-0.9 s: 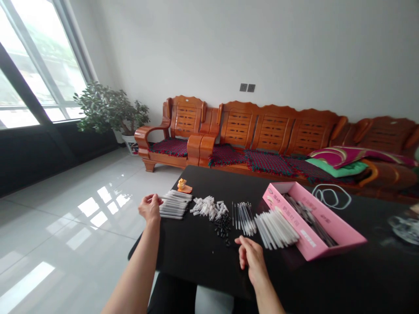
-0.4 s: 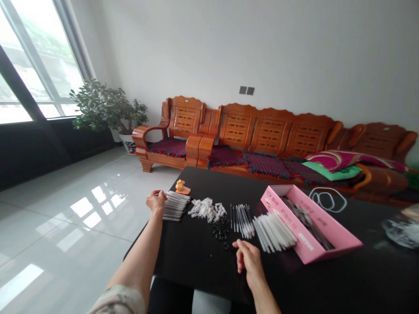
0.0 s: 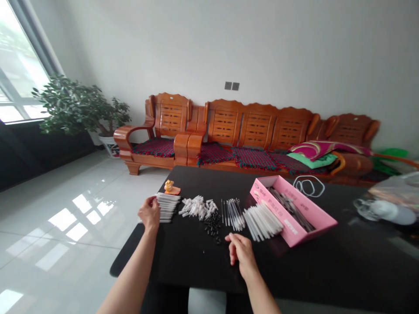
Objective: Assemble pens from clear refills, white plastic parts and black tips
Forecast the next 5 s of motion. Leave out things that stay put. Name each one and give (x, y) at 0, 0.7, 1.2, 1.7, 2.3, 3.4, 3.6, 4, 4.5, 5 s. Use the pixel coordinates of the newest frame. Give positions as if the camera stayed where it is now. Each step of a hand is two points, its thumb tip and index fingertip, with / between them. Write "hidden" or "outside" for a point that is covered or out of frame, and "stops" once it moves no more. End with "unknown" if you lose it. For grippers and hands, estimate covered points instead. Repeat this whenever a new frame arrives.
translucent white pen barrel: hidden (249, 222) (246, 221) (246, 222) (247, 223) (242, 211) (242, 211) (232, 217) (241, 220) (241, 223)
thin clear pen refill: hidden (222, 212) (222, 212) (226, 211) (219, 200) (218, 223) (219, 222) (227, 220) hidden hidden
left hand: (156, 199)/(157, 197) (178, 213)/(181, 211) (219, 212)/(220, 211) (220, 210)/(221, 210) (216, 207)/(216, 209) (210, 228)/(210, 228) (211, 228)/(211, 227) (217, 224)/(215, 225) (193, 220)/(195, 220) (204, 228)/(207, 225)
right hand: (230, 231)/(227, 237) (250, 230)/(250, 235) (245, 231)/(245, 235) (246, 230)/(245, 235) (247, 231)/(246, 236) (234, 214)/(237, 213) (232, 215)/(235, 215) (224, 221)/(226, 220) (235, 221)/(238, 220) (234, 224)/(237, 224)

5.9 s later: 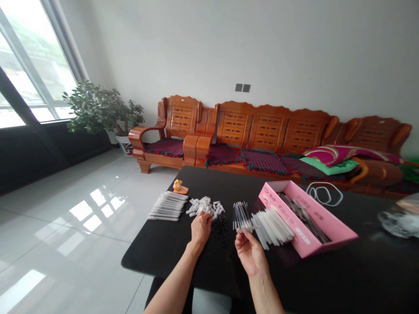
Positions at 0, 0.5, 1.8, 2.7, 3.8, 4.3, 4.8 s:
small black pen tip: hidden (212, 228) (225, 229) stops
left hand: (210, 219)/(212, 220) (213, 229)/(214, 230) (225, 228)/(224, 228) (226, 229)/(225, 230) (226, 225)/(223, 233) (226, 227)/(224, 228) (226, 227)/(224, 227)
right hand: (242, 229)/(245, 229) (241, 229)/(243, 229) (234, 227)/(237, 227) stops

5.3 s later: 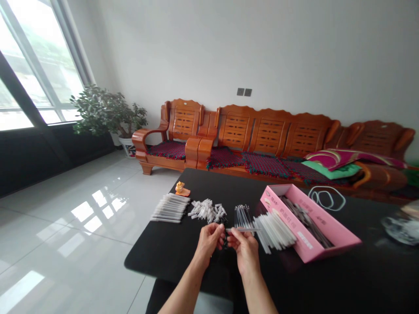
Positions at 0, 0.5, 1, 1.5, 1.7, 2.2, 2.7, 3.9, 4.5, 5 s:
translucent white pen barrel: (244, 229) (242, 233) (241, 233) (242, 233) (242, 234) (242, 233) (242, 233) (236, 233) stops
small black pen tip: (225, 229) (225, 234) (224, 236) (225, 236) (227, 237) (228, 239) (229, 240) (237, 217) stops
left hand: (226, 226)/(225, 233) (227, 230)/(224, 237) (227, 232)/(223, 240) (228, 233)/(223, 240) (229, 236)/(226, 240) (229, 238)/(228, 240) (230, 239)/(229, 243) (211, 222)/(214, 219) (206, 219)/(209, 219) (212, 218)/(209, 217)
right hand: (232, 228)/(236, 229) (232, 230)/(235, 233) (230, 230)/(234, 233) (232, 229)/(235, 234) (233, 230)/(237, 235) (234, 232)/(239, 236) (233, 231)/(238, 236) (233, 236)/(234, 242) stops

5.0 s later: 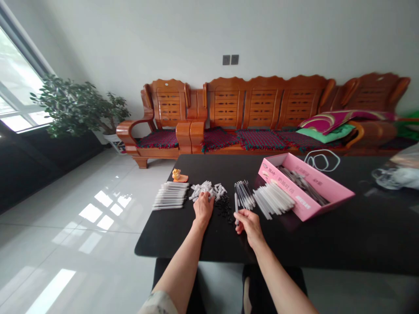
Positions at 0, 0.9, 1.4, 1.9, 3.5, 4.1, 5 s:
translucent white pen barrel: (236, 208) (223, 207) (221, 206) (219, 205) (168, 192) hidden hidden
small black pen tip: (235, 193) (213, 199) hidden hidden hidden hidden hidden
left hand: (213, 198)/(210, 197) (209, 192)/(209, 189) (212, 194)/(211, 194) (213, 196)/(212, 198) (161, 189)/(159, 186) (204, 196)/(206, 196) (206, 197)/(209, 197)
right hand: (235, 213)/(236, 217) (229, 214)/(227, 215) (228, 215)/(226, 216) (226, 212)/(225, 217) (227, 210)/(226, 211) (261, 210)/(263, 210) (254, 200)/(254, 202)

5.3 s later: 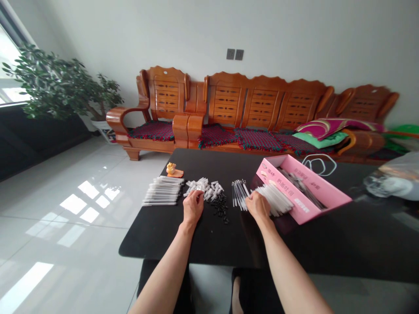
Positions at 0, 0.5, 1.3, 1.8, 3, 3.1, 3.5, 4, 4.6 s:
translucent white pen barrel: (251, 196) (250, 196) (238, 195) (240, 199) stops
thin clear pen refill: hidden hidden (209, 210) (223, 207) (230, 201) (231, 200) hidden hidden hidden
small black pen tip: hidden hidden hidden hidden hidden hidden hidden (226, 213) (220, 199)
left hand: (201, 195)/(205, 195) (204, 195)/(207, 195) (208, 196)/(208, 200) (217, 210)/(218, 213) (218, 192)/(223, 194) (223, 198)/(224, 196) (221, 200)/(222, 197) (225, 217)/(229, 215) (219, 197)/(220, 196)
right hand: (250, 198)/(250, 199) (246, 197)/(245, 200) (236, 199)/(231, 203) (238, 198)/(234, 198) (238, 198)/(236, 197) (238, 198)/(236, 197) (239, 199)/(237, 197) (239, 198)/(237, 197) (236, 199)/(233, 196)

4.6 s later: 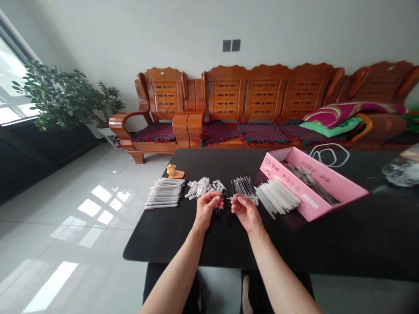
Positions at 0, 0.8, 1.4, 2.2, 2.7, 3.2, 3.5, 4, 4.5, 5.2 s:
left hand: (221, 196)/(221, 195) (224, 200)/(224, 199) (223, 197)/(225, 199) (225, 200)/(224, 204) (226, 201)/(224, 200) (224, 199)/(224, 205) (226, 201)/(224, 201) (226, 201)/(225, 202) (225, 202)/(225, 207) (226, 203)/(225, 205)

